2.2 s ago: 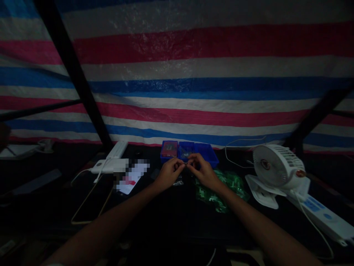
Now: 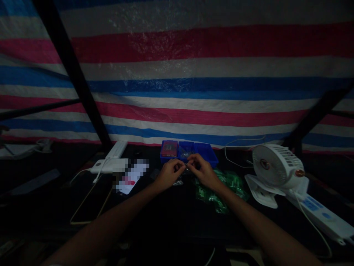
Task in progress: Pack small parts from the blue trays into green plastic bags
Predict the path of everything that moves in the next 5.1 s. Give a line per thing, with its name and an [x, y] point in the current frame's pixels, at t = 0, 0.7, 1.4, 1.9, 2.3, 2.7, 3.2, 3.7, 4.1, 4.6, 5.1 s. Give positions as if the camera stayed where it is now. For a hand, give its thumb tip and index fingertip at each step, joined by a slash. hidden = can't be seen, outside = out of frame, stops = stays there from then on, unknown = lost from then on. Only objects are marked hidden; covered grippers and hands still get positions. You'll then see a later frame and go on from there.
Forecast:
small clear plastic bag: [186, 166] [187, 166] [187, 169] [187, 168] [185, 162] stops
left hand: [185, 167]/[185, 167] [185, 167]/[185, 167] [185, 167]/[185, 168] [185, 166]/[185, 166] [180, 161]/[181, 158] [183, 164]/[183, 162] [181, 161]/[182, 161] [179, 162]/[181, 156] [182, 163]/[183, 161] [180, 160]/[181, 161] [179, 160]/[181, 156]

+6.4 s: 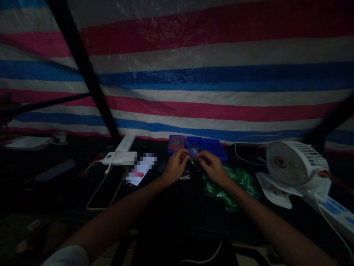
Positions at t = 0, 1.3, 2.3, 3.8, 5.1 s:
small clear plastic bag: [185, 176] hidden [193, 157] stops
left hand: [188, 157]/[189, 154] [194, 172]/[194, 169] [191, 160]/[189, 153] [192, 160]/[192, 160] [192, 161]/[191, 158]
right hand: [199, 159]/[196, 160] [203, 154]/[200, 148] [196, 161]/[196, 159] stops

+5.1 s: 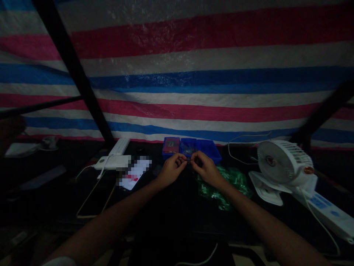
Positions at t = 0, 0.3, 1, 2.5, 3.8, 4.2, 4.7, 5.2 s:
right hand: [192, 162]/[191, 161] [194, 162]/[190, 160] [191, 161]/[189, 162] [193, 157]/[193, 161] [192, 159]/[192, 160] [194, 157]/[194, 160] [198, 154]/[197, 156] [196, 155]/[195, 157]

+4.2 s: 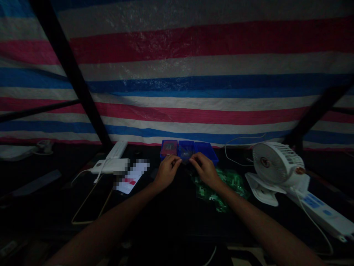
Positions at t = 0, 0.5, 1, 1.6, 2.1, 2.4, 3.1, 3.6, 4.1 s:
left hand: [181, 160]/[182, 162] [181, 160]/[181, 163] [180, 161]/[181, 161] [180, 161]/[181, 162] [182, 164]/[183, 161] [182, 165]/[182, 155] [182, 163]/[183, 160] [183, 165]/[184, 162] [186, 173]/[188, 168]
right hand: [191, 159]/[191, 162] [195, 156]/[195, 158] [194, 158]/[192, 159] [193, 157]/[193, 158] [194, 157]/[191, 156] [194, 158]/[191, 155] [197, 155]/[196, 153] [199, 154]/[196, 147] [195, 156]/[193, 149]

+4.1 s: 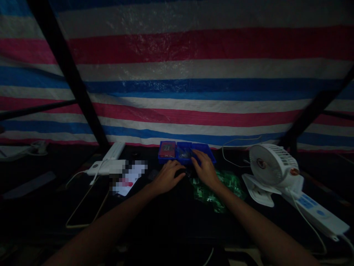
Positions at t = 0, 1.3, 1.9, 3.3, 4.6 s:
left hand: [184, 174]/[186, 170] [185, 177]/[188, 173] [186, 180]/[185, 176] [180, 165]/[182, 161] [180, 165]/[182, 158]
right hand: [193, 158]/[191, 151] [190, 161]/[190, 149] [190, 161]/[189, 151] [187, 165]/[188, 164] [190, 162]/[186, 162]

